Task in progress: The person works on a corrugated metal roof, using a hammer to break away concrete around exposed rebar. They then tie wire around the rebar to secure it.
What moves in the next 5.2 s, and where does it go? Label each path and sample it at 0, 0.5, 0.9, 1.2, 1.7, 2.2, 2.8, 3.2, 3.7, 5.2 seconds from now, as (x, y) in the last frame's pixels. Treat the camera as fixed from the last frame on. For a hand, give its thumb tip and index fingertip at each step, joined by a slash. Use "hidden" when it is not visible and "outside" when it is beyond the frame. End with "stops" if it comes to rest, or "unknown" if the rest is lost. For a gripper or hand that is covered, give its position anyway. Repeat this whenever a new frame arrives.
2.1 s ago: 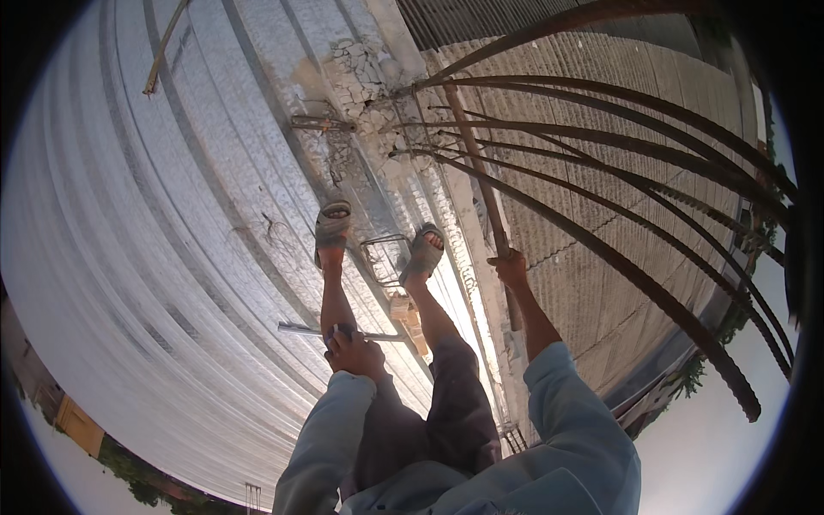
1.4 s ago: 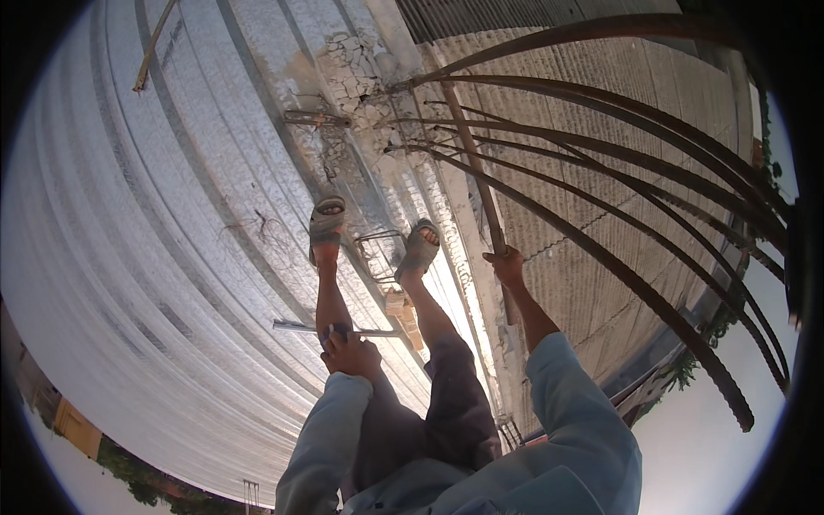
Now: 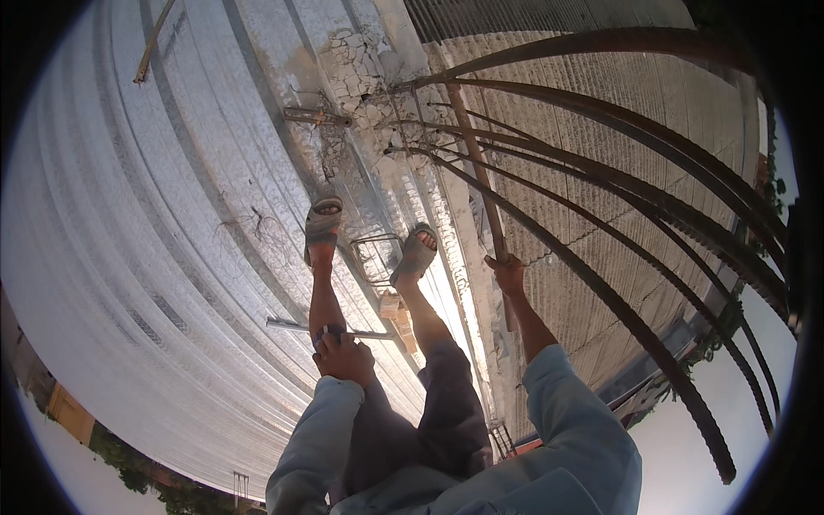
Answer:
rusty rebar bending bar: (488, 196) (486, 203) (492, 203) (490, 204) (506, 206) (535, 241) (519, 268) (524, 261) (535, 248) (530, 265)
left hand: (358, 346)/(345, 340) (355, 335)/(343, 322) (346, 307)/(334, 296) (367, 304)/(348, 291) (383, 328)/(363, 319) outside unknown
right hand: (487, 257)/(499, 267) (479, 261)/(490, 269) (485, 263)/(496, 275) (486, 269)/(496, 279) (513, 270)/(523, 277) (544, 297)/(555, 302) (511, 318)/(522, 311) (514, 319)/(523, 311) (529, 309)/(535, 299) (522, 333)/(524, 323)

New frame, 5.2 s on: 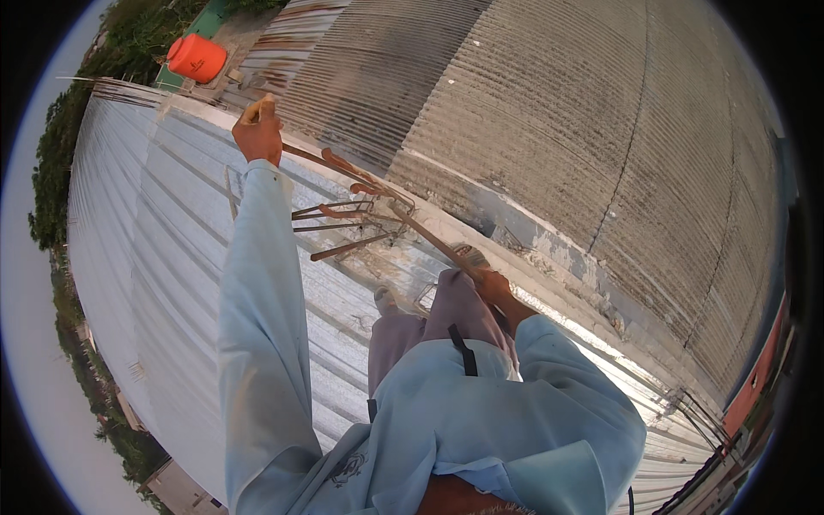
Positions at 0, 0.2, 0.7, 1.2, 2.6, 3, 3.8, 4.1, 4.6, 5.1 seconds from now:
rusty rebar bending bar: (442, 247) (431, 238) (433, 234) (426, 227) (425, 241) (425, 241) (425, 239) (436, 245) stops
left hand: (270, 99)/(274, 102) (251, 99)/(261, 102) (250, 93)/(255, 97) (249, 94)/(252, 98) (254, 73)/(258, 74) (259, 62)/(264, 65) (280, 63)/(286, 69) (289, 58)/(299, 65) (292, 60)/(303, 63) (283, 56)/(294, 58)
right hand: (475, 285)/(484, 279) (458, 274)/(468, 271) (456, 265)/(464, 264) (451, 257)/(461, 257) (440, 272)/(453, 274) (446, 275)/(452, 274) (455, 273)/(457, 271) (460, 271)/(464, 268) stops

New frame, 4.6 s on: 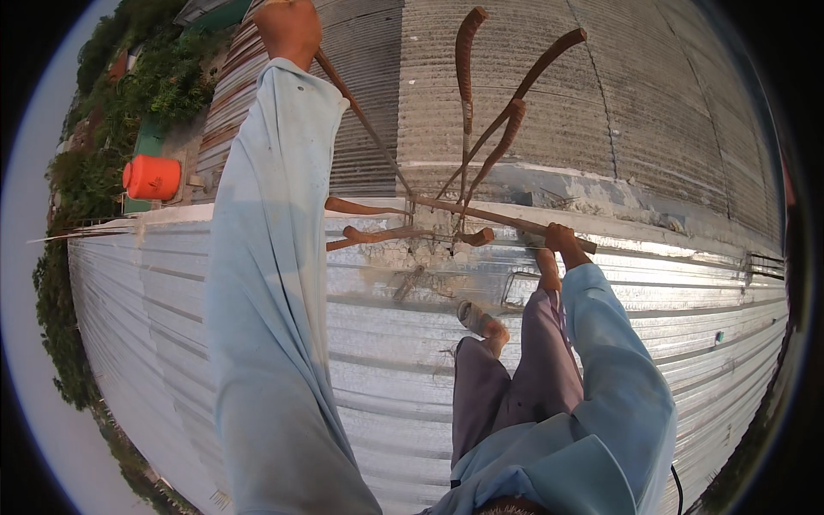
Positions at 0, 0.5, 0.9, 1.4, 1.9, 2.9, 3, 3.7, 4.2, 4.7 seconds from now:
rusty rebar bending bar: (502, 220) (502, 219) (502, 217) (515, 209) (569, 214) (512, 446) (493, 455) (400, 449) (339, 402) (321, 404)
left hand: outside outside (285, 1)/(299, 8) (266, 4)/(276, 10) (288, 8)/(301, 15) (335, 26)/(335, 38) (355, 32)/(354, 49) (363, 49)/(373, 67) (329, 70)/(359, 54) (247, 222)/(251, 222)
right hand: (549, 238)/(552, 230) (549, 234)/(549, 231) (549, 233)/(548, 229) (553, 211)/(552, 207) (612, 220)/(612, 217) (492, 483)/(497, 488) (473, 487)/(478, 493) (382, 475)/(387, 484) (318, 429)/(321, 441) (304, 430)/(316, 442)

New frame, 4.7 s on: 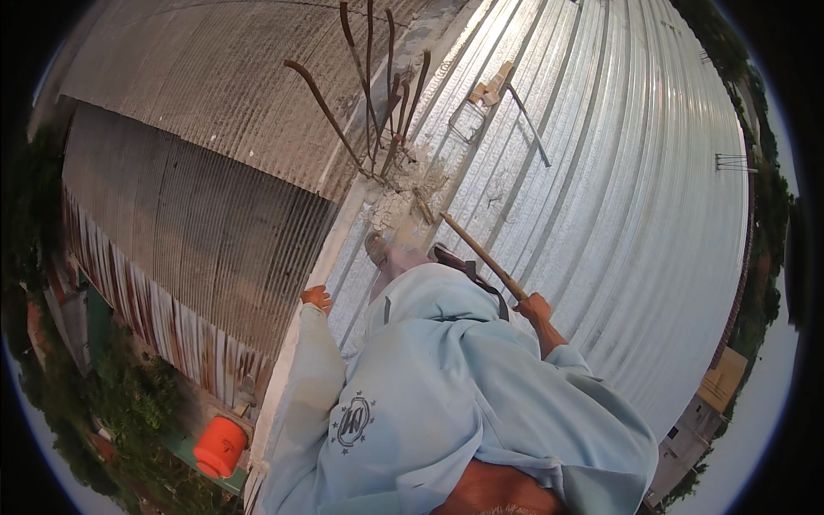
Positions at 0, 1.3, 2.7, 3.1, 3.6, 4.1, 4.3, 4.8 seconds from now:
rusty rebar bending bar: (496, 268) (492, 269) (444, 226) stops
thin tie wire: hidden hidden (436, 126) (439, 141) (452, 146) (467, 151) (473, 153) (479, 178)
left hand: (320, 281)/(321, 282) (377, 320)/(369, 324) (424, 119)/(427, 119) (433, 126)/(438, 126) unknown
right hand: (515, 309)/(529, 306) (490, 315)/(499, 321) (467, 242)/(474, 244) (515, 169)/(520, 169) (514, 171)/(520, 169) (523, 165)/(524, 164) (539, 167)/(539, 166) (532, 184)/(533, 184)

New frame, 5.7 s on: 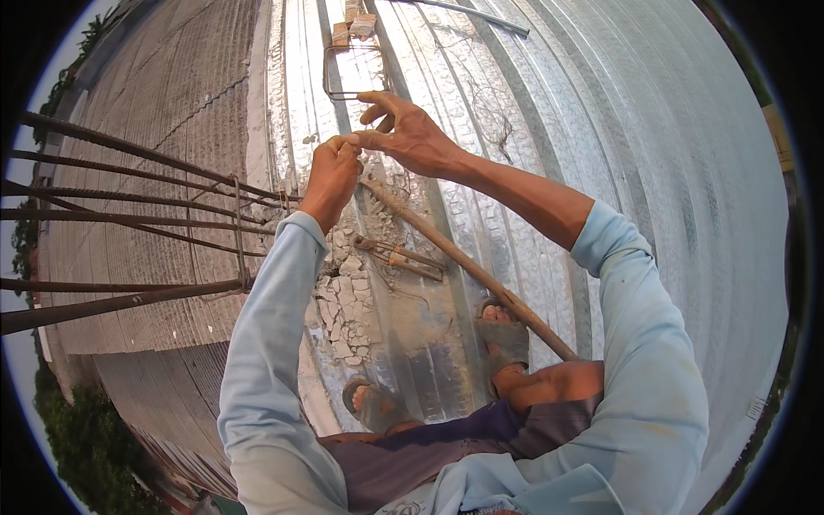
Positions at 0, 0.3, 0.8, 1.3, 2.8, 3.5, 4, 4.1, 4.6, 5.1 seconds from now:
thin tie wire: (353, 144) (390, 123) (375, 112) hidden hidden hidden (371, 112) (366, 120) (368, 137) (371, 140)
left hand: (353, 140)/(360, 150) (379, 139)/(386, 150) (367, 103)/(377, 111) (376, 117)/(380, 136) (356, 140)/(379, 141) (368, 115)/(383, 117) (365, 113)/(372, 121) (354, 112)/(360, 122) (361, 130)/(365, 141) (359, 133)/(367, 140)
right hand: (353, 146)/(367, 114) (399, 111)/(400, 109) (416, 95)/(382, 107) (388, 112)/(383, 108) (381, 115)/(375, 113) (377, 118)/(367, 110) (414, 108)/(395, 95) (456, 110)/(443, 92) (498, 46)/(495, 58) (561, 41)/(561, 42)

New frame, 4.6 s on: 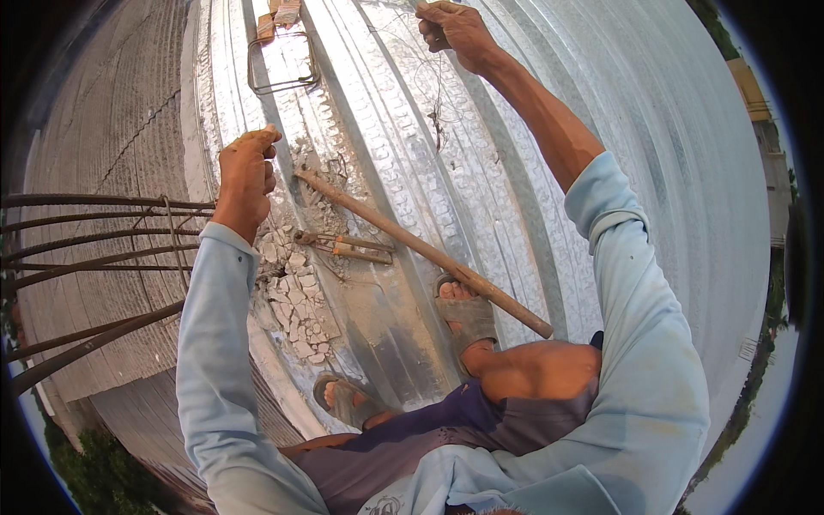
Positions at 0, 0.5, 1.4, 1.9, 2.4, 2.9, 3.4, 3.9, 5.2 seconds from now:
thin tie wire: (279, 133) (281, 136) (290, 127) (337, 77) (290, 103) (287, 77) (199, 166) (221, 364) (209, 354)
left hand: (270, 127)/(278, 136) (267, 131)/(277, 136) (280, 124)/(291, 124) (318, 82)/(325, 81) (274, 106)/(288, 97) (195, 51)/(211, 41) (174, 157)/(195, 138) (197, 355)/(197, 350) (189, 341)/(192, 330)
right hand: (413, 10)/(412, 23) outside (426, 111)/(427, 107) (391, 63)/(387, 66) (290, 110)/(301, 113) (345, 101)/(340, 117) (213, 180)/(211, 169) (234, 363)/(242, 363) (214, 360)/(217, 354)

